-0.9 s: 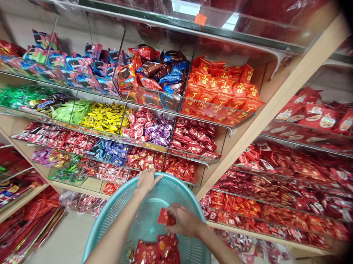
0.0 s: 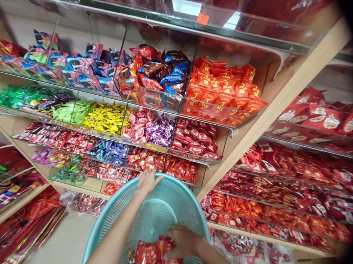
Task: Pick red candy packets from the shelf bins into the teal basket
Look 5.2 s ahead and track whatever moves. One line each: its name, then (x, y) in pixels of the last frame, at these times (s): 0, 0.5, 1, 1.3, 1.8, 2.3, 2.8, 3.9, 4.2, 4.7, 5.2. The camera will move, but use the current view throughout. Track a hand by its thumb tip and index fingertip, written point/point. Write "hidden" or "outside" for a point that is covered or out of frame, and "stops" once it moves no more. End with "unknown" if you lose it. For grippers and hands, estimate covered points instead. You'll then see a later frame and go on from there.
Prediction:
red candy packet: hidden hidden hidden hidden hidden hidden hidden (142, 258) (141, 258) (146, 228) (144, 236)

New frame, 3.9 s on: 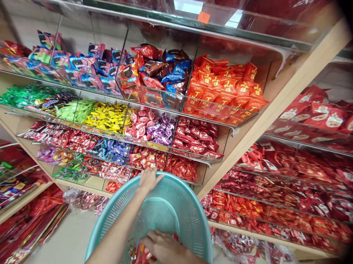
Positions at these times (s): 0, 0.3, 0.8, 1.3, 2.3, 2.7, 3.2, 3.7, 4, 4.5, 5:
red candy packet: (143, 254) (142, 253) (148, 224) (145, 233) (148, 231) stops
red candy packet: hidden hidden hidden hidden hidden (174, 196) (167, 225) stops
right hand: outside/(143, 246) outside/(140, 245) (145, 237)/(142, 216) (143, 239)/(140, 233) (198, 176)/(197, 175) (179, 196)/(182, 200) (177, 220)/(176, 221) (170, 218)/(166, 218) (147, 234)/(148, 225) (173, 175)/(169, 173) (178, 159)/(185, 155)

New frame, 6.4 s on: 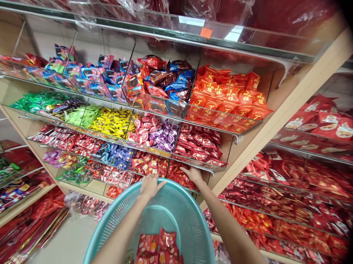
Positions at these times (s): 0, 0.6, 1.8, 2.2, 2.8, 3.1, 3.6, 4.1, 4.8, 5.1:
red candy packet: hidden hidden hidden hidden hidden (194, 177) (167, 233) (163, 230) (165, 236) (166, 239)
right hand: (182, 167)/(185, 160) (182, 167)/(186, 161) (189, 181)/(195, 173) (189, 181)/(196, 175) (187, 182)/(195, 176) (191, 179)/(198, 169) (171, 246)/(161, 216) (163, 245)/(157, 216) (148, 227)/(148, 212) (188, 178)/(190, 173)

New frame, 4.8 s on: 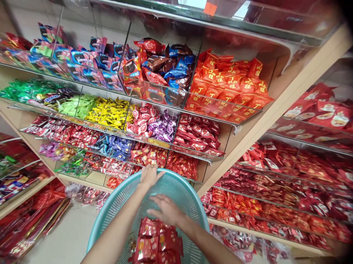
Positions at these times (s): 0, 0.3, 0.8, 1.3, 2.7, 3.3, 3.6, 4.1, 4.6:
red candy packet: hidden hidden hidden hidden hidden (187, 173) (180, 180) (166, 193) (162, 223)
right hand: (149, 212)/(148, 200) (186, 168)/(188, 164) (188, 164)/(194, 163) (194, 169)/(193, 165) (187, 168)/(192, 165) (188, 174)/(187, 168) (179, 185)/(178, 175) (161, 198)/(159, 191) (162, 238)/(158, 217)

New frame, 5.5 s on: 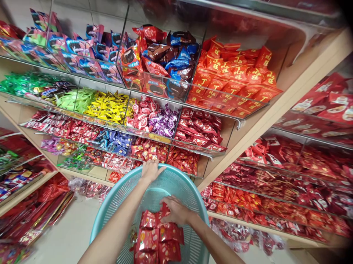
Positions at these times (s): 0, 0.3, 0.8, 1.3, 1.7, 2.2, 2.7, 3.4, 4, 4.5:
right hand: (162, 225)/(159, 206) (147, 224)/(145, 207) (148, 213)/(145, 209) (151, 209)/(146, 208) (179, 245)/(172, 208) (181, 251)/(170, 214) (161, 220)/(161, 203) (188, 157)/(188, 161) unknown

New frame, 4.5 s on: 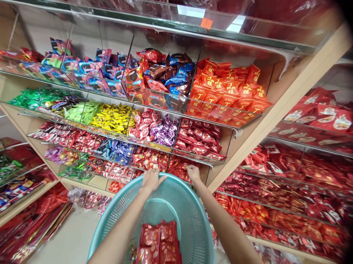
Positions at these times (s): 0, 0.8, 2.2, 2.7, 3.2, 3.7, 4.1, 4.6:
red candy packet: hidden (167, 228) (170, 252) (170, 249) stops
right hand: (186, 164)/(189, 171) (174, 224)/(181, 232) (176, 250)/(185, 256) (188, 174)/(192, 172) (187, 172)/(191, 165) (185, 177)/(180, 166) (183, 179)/(180, 165) (181, 175)/(181, 161)

